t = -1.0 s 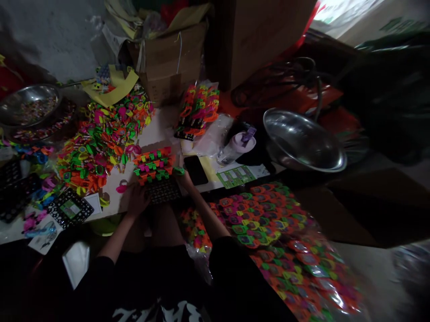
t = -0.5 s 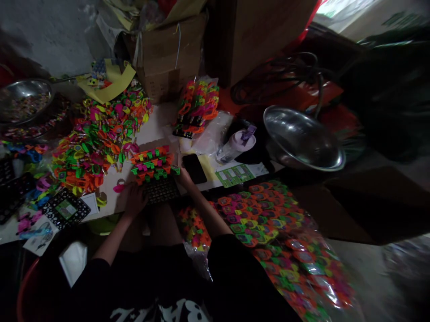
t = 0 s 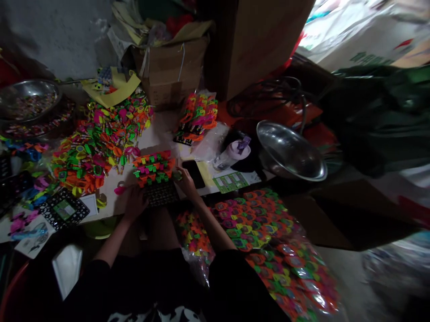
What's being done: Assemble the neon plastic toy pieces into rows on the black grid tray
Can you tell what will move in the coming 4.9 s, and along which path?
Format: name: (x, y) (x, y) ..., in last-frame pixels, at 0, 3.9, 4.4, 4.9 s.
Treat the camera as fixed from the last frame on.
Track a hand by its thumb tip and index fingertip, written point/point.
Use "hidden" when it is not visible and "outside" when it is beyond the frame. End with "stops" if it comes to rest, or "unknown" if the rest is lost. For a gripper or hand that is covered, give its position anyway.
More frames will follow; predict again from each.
pink plastic toy piece: (120, 189) (178, 170) (179, 175) (180, 181)
left hand: (147, 198)/(145, 189) (146, 214)/(146, 200) (147, 217)/(147, 201) (148, 223)/(149, 206)

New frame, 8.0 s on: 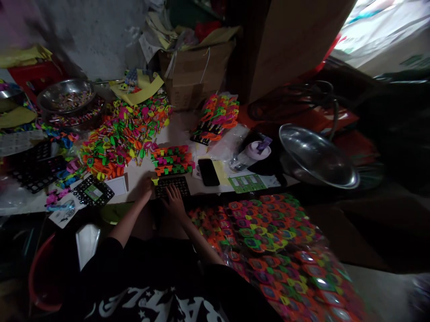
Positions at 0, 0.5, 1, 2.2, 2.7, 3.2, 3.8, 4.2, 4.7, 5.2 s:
orange plastic toy piece: hidden hidden hidden hidden (172, 181) (167, 180) (163, 179) stops
pink plastic toy piece: hidden hidden hidden (112, 188) (112, 188) (112, 188) (112, 188) (130, 187) (153, 185) (175, 184)
right hand: (162, 198)/(165, 187) (165, 200)/(168, 189) (164, 200)/(168, 189) (150, 212)/(148, 204) (164, 182)/(164, 182) (163, 181)/(161, 182) (163, 184)/(164, 183) (167, 189)/(164, 183) (152, 203)/(149, 198) (168, 183)/(167, 184)

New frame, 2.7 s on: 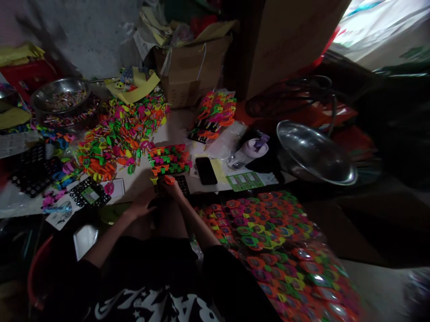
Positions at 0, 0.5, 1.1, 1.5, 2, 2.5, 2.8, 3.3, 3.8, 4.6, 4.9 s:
orange plastic toy piece: (169, 181) (164, 180) (160, 179) (158, 181) (158, 181) (158, 181) (158, 181) (158, 181) (158, 181) (158, 181) hidden
pink plastic toy piece: (109, 188) (109, 188) (109, 188) (128, 187) (151, 185) (173, 184) (167, 183) (164, 181) stops
orange plastic toy piece: hidden hidden hidden hidden hidden hidden hidden hidden hidden (103, 171) (118, 179)
left hand: (155, 206)/(157, 193) (156, 215)/(160, 199) (157, 214)/(161, 200) (112, 193)/(106, 185) (141, 207)/(145, 197) (160, 219)/(165, 203) (158, 222)/(163, 206) (159, 220)/(163, 207) (107, 181)/(105, 178) (103, 172)/(102, 173) (118, 183)/(117, 182)
right hand: (161, 182)/(161, 182) (160, 181)/(159, 182) (161, 184)/(161, 183) (164, 189)/(161, 183) (150, 203)/(146, 199) (165, 183)/(164, 184) (164, 185)/(163, 187) (163, 184)/(162, 183) (162, 187)/(161, 185) (168, 191)/(166, 186) (156, 202)/(156, 194)

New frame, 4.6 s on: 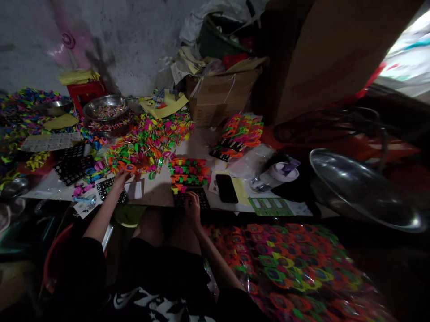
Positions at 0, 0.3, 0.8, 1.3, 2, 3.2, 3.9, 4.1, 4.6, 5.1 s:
orange plastic toy piece: (131, 169) (143, 178) (187, 203) (192, 191) (186, 188) (185, 186) (185, 186) (185, 186) hidden hidden
left hand: (131, 170)/(130, 171) (143, 182)/(142, 181) (174, 213)/(174, 201) (173, 220)/(179, 206) (173, 222)/(179, 207) (162, 202)/(162, 202) (177, 212)/(179, 200) (169, 219)/(175, 205) (168, 223)/(175, 206) (168, 217)/(173, 205)
right hand: (188, 199)/(185, 194) (175, 206)/(176, 198) (184, 203)/(181, 198) (187, 189)/(187, 193) (185, 189)/(184, 188) (179, 210)/(177, 202) (190, 199)/(189, 198) (189, 195)/(188, 194) unknown

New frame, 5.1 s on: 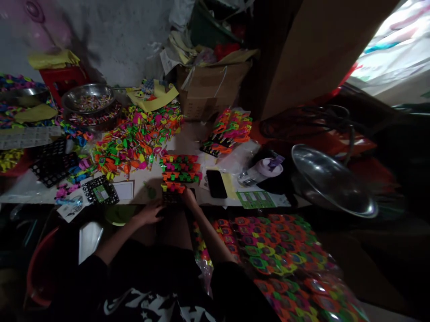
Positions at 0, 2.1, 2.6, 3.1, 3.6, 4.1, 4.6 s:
green plastic toy piece: (151, 192) hidden (188, 187) (185, 185) (185, 184) (185, 184) hidden
pink plastic toy piece: hidden (147, 168) (143, 177) (159, 199) (192, 201) (193, 190) (189, 190)
left hand: (160, 216)/(165, 203) (147, 177)/(142, 177) (150, 185)/(146, 185) (163, 202)/(159, 199) (168, 210)/(168, 204) (129, 178)/(128, 177) (131, 173)/(127, 175)

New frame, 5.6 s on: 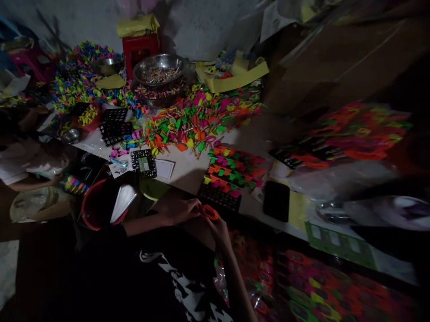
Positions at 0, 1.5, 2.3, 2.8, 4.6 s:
orange plastic toy piece: (210, 213) (240, 186) (242, 186) hidden hidden
yellow plastic toy piece: hidden hidden (158, 139) (211, 194) (245, 191)
left hand: (200, 214)/(201, 209) (185, 197)/(187, 195) (164, 137)/(160, 138) (208, 202)/(206, 201) unknown
right hand: (201, 214)/(200, 209) (235, 187)/(231, 185) (252, 203)/(252, 198) (206, 196)/(202, 193) (242, 205)/(244, 201)

